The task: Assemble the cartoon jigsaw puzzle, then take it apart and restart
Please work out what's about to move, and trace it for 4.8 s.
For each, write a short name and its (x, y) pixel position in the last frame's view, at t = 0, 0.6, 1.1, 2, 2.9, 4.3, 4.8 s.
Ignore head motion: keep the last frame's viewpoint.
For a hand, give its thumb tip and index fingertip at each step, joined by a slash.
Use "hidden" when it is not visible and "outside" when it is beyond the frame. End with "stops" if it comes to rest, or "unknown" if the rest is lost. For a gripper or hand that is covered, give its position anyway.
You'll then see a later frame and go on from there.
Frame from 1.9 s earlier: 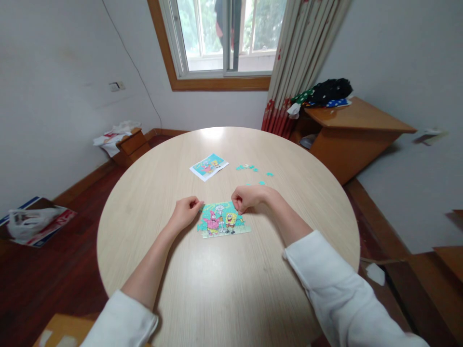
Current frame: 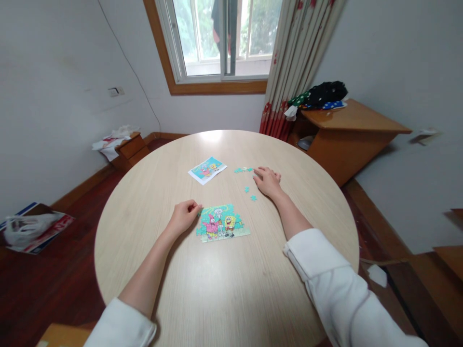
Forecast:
left hand: (202, 205)/(197, 214) (201, 205)/(196, 214) (201, 205)/(196, 214) (201, 206)/(196, 214) (201, 205)/(196, 213) (193, 200)/(191, 203) (193, 200)/(191, 203)
right hand: (254, 177)/(252, 171) (247, 176)/(244, 173) (242, 176)/(239, 174) (249, 177)/(242, 178) (250, 181)/(246, 176) (261, 186)/(256, 181) (252, 184)/(249, 177)

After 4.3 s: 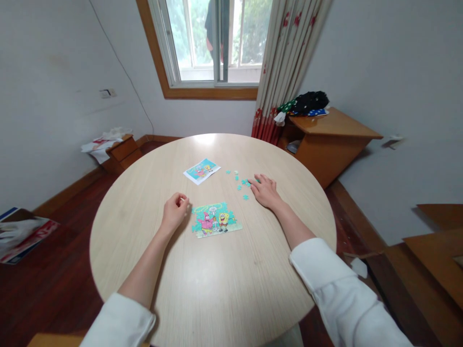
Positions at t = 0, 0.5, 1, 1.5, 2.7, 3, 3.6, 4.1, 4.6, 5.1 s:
turquoise puzzle piece: hidden hidden hidden hidden (246, 183) (259, 196) stops
right hand: (252, 186)/(248, 181) (244, 184)/(242, 178) (237, 179)/(236, 181) (237, 181)/(234, 179) (246, 182)/(242, 182) (256, 194)/(258, 190) (257, 197)/(263, 197) (256, 185)/(250, 184) (263, 184)/(256, 183) (265, 182)/(259, 179)

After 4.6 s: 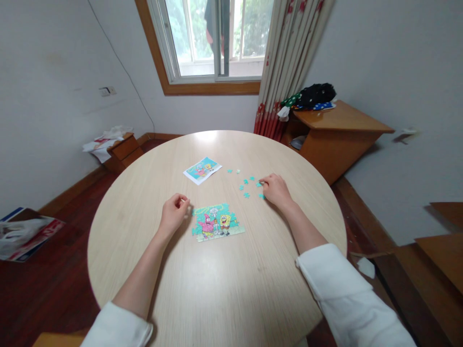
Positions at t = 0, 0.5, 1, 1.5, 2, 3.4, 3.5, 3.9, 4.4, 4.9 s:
turquoise puzzle piece: (247, 196) (247, 196) (247, 196) (247, 196) (247, 196) (245, 195) (245, 195) (241, 195) (231, 208) (231, 210)
left hand: (189, 200)/(188, 203) (189, 200)/(188, 203) (186, 202)/(185, 204) (183, 199)/(183, 203) (185, 203)/(182, 204) (189, 206)/(186, 208) (189, 206)/(186, 208) (189, 206)/(186, 208) (201, 211)/(192, 213) (206, 217)/(194, 218)
right hand: (266, 183)/(259, 182) (268, 182)/(262, 178) (271, 181)/(265, 176) (267, 183)/(261, 179) (260, 186)/(257, 185) (245, 198)/(246, 195) (244, 198)/(245, 195) (242, 194)/(239, 194) (232, 207)/(229, 209) (232, 209)/(231, 211)

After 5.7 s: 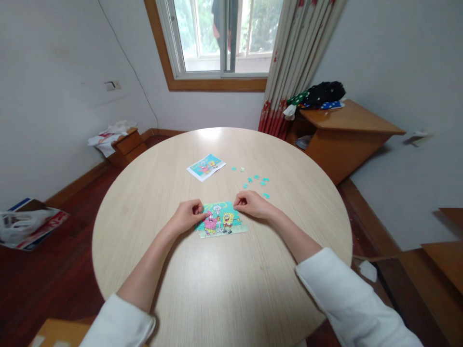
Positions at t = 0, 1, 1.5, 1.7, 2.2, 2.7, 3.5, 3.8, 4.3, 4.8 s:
turquoise puzzle piece: (245, 185) (245, 188) (238, 196) (236, 200) stops
left hand: (209, 215)/(197, 215) (198, 203)/(191, 209) (202, 205)/(194, 210) (205, 209)/(196, 212) (208, 212)/(197, 214) (207, 213)/(198, 214) (208, 208)/(203, 209) (231, 225)/(234, 208) stops
right hand: (235, 208)/(236, 209) (245, 191)/(243, 189) (236, 195)/(237, 194) (234, 200)/(233, 198) (233, 203)/(232, 203) (235, 203)/(232, 201) (233, 205)/(232, 202) (234, 204)/(232, 203) (233, 203)/(232, 202) (232, 199)/(232, 198)

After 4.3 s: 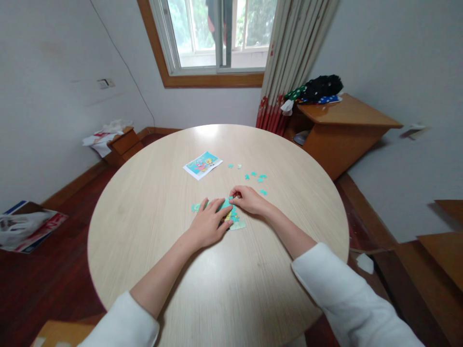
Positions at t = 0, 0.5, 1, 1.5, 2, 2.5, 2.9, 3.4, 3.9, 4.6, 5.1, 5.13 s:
turquoise puzzle piece: (231, 199) (231, 198) (239, 193) stops
turquoise puzzle piece: (247, 177) (247, 177) (247, 177) (247, 177) (247, 177) (247, 177) (248, 179) (250, 184) (250, 184) (236, 214) stops
left hand: (232, 220)/(233, 208) (230, 220)/(233, 209) (227, 216)/(232, 207) (224, 215)/(229, 209) (224, 216)/(228, 209) (224, 217)/(228, 210) (224, 217)/(228, 210) (224, 219)/(228, 209) (225, 220)/(228, 218) (228, 227)/(234, 224) stops
right hand: (230, 201)/(229, 199) (230, 197)/(229, 196) (247, 184)/(244, 185) (266, 181)/(260, 181) (259, 182)/(258, 180) (265, 181)/(258, 178) (249, 182)/(244, 182) (251, 185)/(248, 183) (250, 186)/(249, 185) (235, 218)/(235, 216) stops

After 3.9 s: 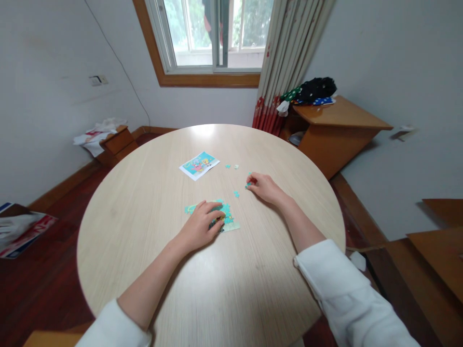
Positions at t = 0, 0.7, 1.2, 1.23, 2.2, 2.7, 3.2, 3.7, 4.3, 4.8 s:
turquoise puzzle piece: (248, 184) (234, 215) stops
left hand: (223, 221)/(226, 219) (226, 229)/(231, 225) (226, 229)/(232, 225) (226, 229)/(232, 225) (225, 229)/(230, 224) (220, 222)/(231, 222) (213, 223)/(225, 224) (202, 211)/(209, 209) (180, 198)/(179, 196) (182, 198)/(180, 197)
right hand: (248, 187)/(246, 185) (233, 219)/(233, 217) (234, 219)/(233, 218) (234, 219)/(233, 218) (236, 210)/(242, 207) (255, 187)/(255, 188) (258, 186)/(255, 187) (254, 185)/(250, 188) (236, 197)/(234, 192) (237, 195)/(237, 193)

